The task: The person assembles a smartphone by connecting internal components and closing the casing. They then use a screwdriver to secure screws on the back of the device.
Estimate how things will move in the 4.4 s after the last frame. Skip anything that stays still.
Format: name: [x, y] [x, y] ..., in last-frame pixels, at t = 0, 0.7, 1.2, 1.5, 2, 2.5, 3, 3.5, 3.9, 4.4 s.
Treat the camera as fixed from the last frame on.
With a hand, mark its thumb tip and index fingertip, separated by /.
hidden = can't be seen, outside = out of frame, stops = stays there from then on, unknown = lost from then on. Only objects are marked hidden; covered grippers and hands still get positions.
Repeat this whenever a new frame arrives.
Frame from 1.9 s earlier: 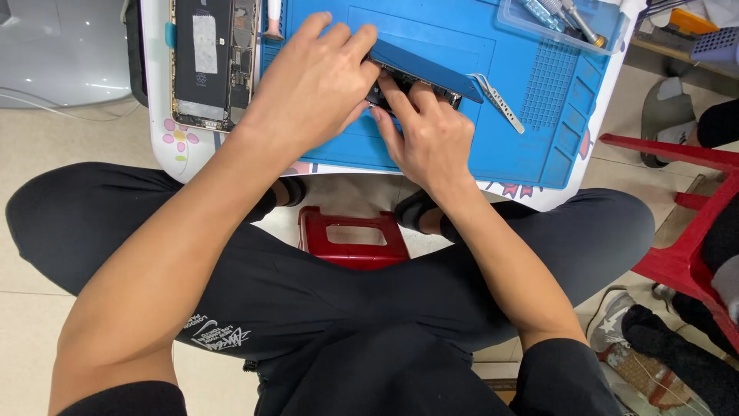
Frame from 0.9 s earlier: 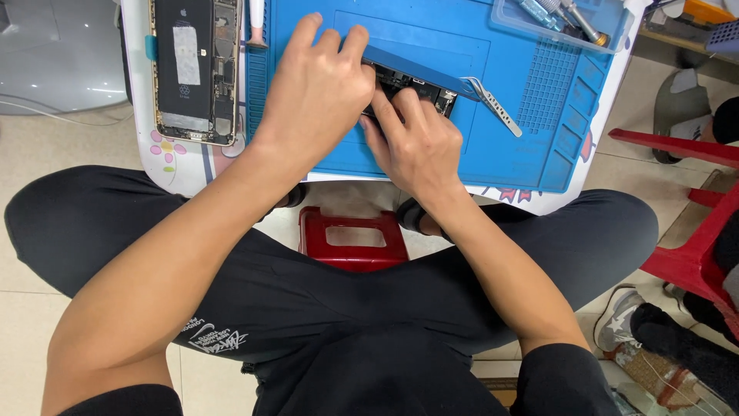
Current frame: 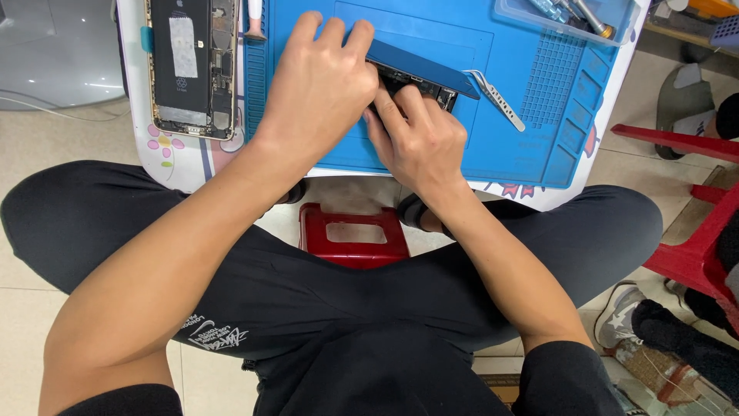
left hand: [338, 64]/[348, 89] [334, 69]/[344, 91] [331, 67]/[342, 89] [338, 61]/[345, 83] [342, 49]/[347, 78] [347, 48]/[352, 74] [354, 56]/[349, 77] [335, 64]/[344, 79] [338, 57]/[343, 75] [336, 39]/[333, 58]
right hand: [370, 100]/[375, 85] [371, 100]/[377, 84] [369, 101]/[375, 79] [369, 100]/[374, 88] [370, 100]/[375, 78] [370, 99]/[374, 84] [371, 99]/[380, 91] [368, 102]/[375, 78] [364, 101]/[373, 75] [367, 98]/[370, 68]

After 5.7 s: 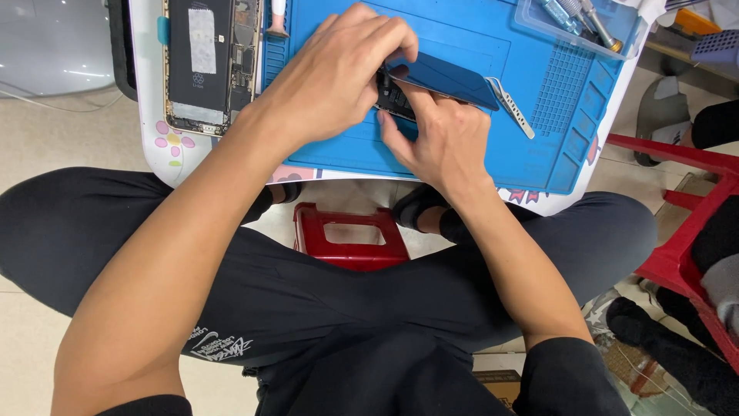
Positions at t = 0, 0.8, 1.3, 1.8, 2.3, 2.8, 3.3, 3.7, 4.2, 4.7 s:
black smartphone: [434, 83] [432, 77] [433, 78] [430, 79] [429, 78] [425, 78] [421, 89] [426, 91] [420, 89] [415, 91]
left hand: [355, 75]/[400, 63] [381, 46]/[406, 48] [379, 53]/[405, 53] [377, 51]/[407, 52] [377, 51]/[407, 51] [380, 50]/[406, 51] [382, 56]/[407, 50] [369, 50]/[404, 49] [362, 53]/[401, 46] [370, 108]/[396, 48]
right hand: [385, 109]/[397, 74] [387, 104]/[396, 74] [389, 104]/[395, 72] [388, 105]/[396, 80] [388, 105]/[395, 78] [392, 103]/[397, 74] [463, 112]/[484, 80] [441, 129]/[450, 78] [432, 125]/[445, 81] [420, 139]/[443, 79]

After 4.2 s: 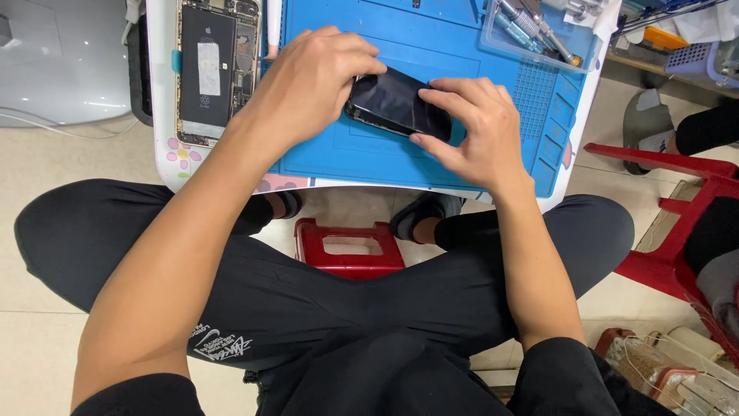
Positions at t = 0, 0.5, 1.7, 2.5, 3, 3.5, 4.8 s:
black smartphone: [398, 103] [395, 105] [397, 102] [398, 105] [397, 104] [408, 94] [433, 103]
left hand: [347, 74]/[380, 67] [356, 121]/[377, 69] [355, 128]/[366, 83] [358, 128]/[370, 78] [365, 129]/[365, 89] [382, 106]/[390, 76] [415, 105]/[424, 108]
right hand: [410, 133]/[420, 95] [402, 147]/[418, 94] [403, 138]/[415, 90] [405, 134]/[415, 92] [401, 140]/[411, 93] [427, 111]/[422, 84] [417, 150]/[448, 66]

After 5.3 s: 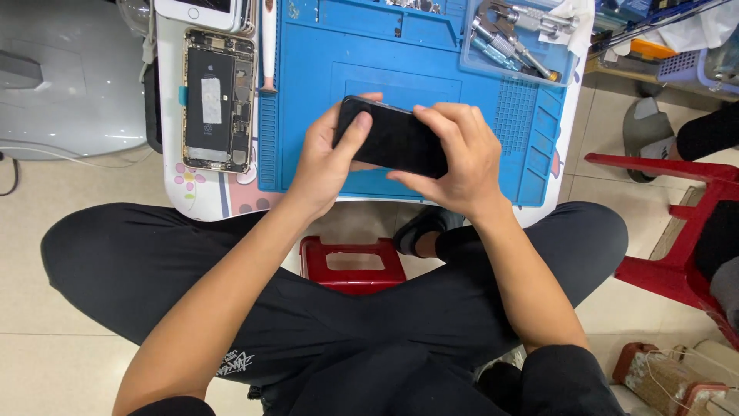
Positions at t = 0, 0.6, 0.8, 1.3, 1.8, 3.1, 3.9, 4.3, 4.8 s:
black smartphone: [395, 138] [397, 159] [404, 166] [411, 191] [405, 170] [414, 164] [380, 153] [304, 131] outside
left hand: [366, 115]/[378, 96] [378, 146]/[386, 129] [391, 162]/[397, 143] [400, 193]/[410, 178] [389, 155]/[398, 143] [404, 150]/[404, 153] [361, 145]/[353, 159] [269, 131]/[272, 130] [280, 125]/[177, 57]
right hand: [389, 164]/[414, 107] [395, 174]/[411, 138] [415, 188]/[446, 117] [423, 192]/[432, 186] [416, 167]/[439, 184] [441, 162]/[451, 192] [422, 140]/[415, 157] [328, 104]/[321, 104] [204, 12]/outside

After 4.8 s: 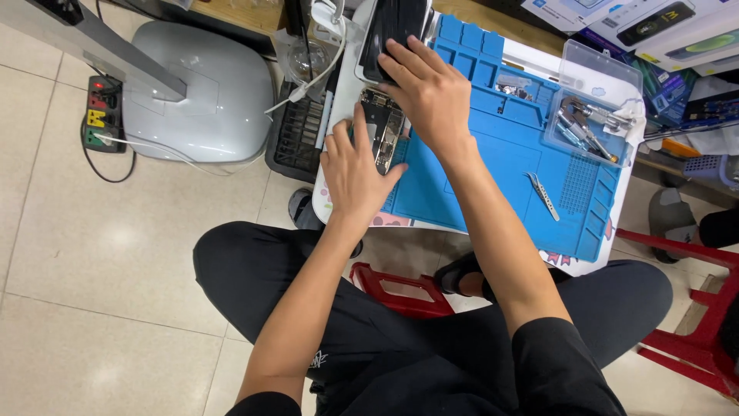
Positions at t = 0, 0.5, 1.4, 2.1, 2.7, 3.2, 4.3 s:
black smartphone: [393, 35] [403, 53] stops
large opened gold phone with white-labelled battery: [379, 133] [367, 142] [363, 143] [365, 150] stops
small opened rose-gold phone: hidden hidden [444, 186] [475, 188] [476, 191] [479, 189] [483, 194]
black phone battery: hidden hidden [438, 188] [469, 188] [470, 188] [640, 104] [600, 91]
left hand: [406, 163]/[358, 106] [384, 169]/[351, 112] [382, 171]/[353, 123] [383, 143]/[350, 113] [460, 224]/[452, 168] [490, 209]/[486, 161] [489, 195]/[491, 159]
right hand: [384, 81]/[382, 56] [430, 149]/[419, 148] [444, 209]/[441, 223] [463, 219]/[476, 165] [465, 212]/[485, 169] [661, 109]/[675, 108] [596, 133]/[610, 129]

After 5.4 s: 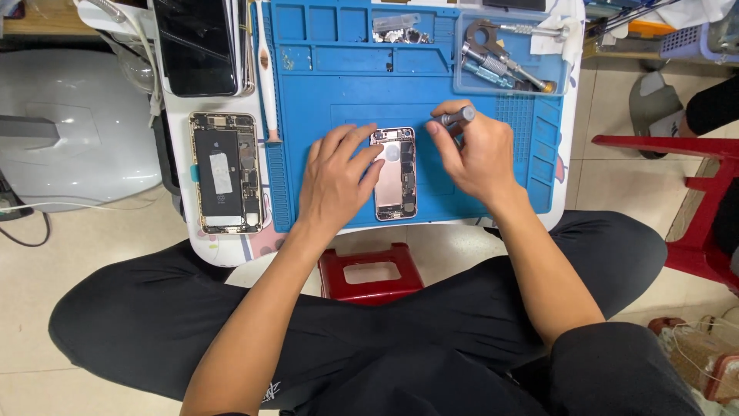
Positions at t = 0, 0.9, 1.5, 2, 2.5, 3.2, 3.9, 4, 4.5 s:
silver precision screwdriver: [455, 119] [421, 131] [414, 136] [409, 131] stops
right hand: [433, 121]/[438, 116] [402, 137]/[403, 129] [391, 139]/[401, 126] [398, 127]/[403, 115] [417, 125]/[399, 121] [394, 133]/[394, 116] [398, 136]/[398, 122] stops

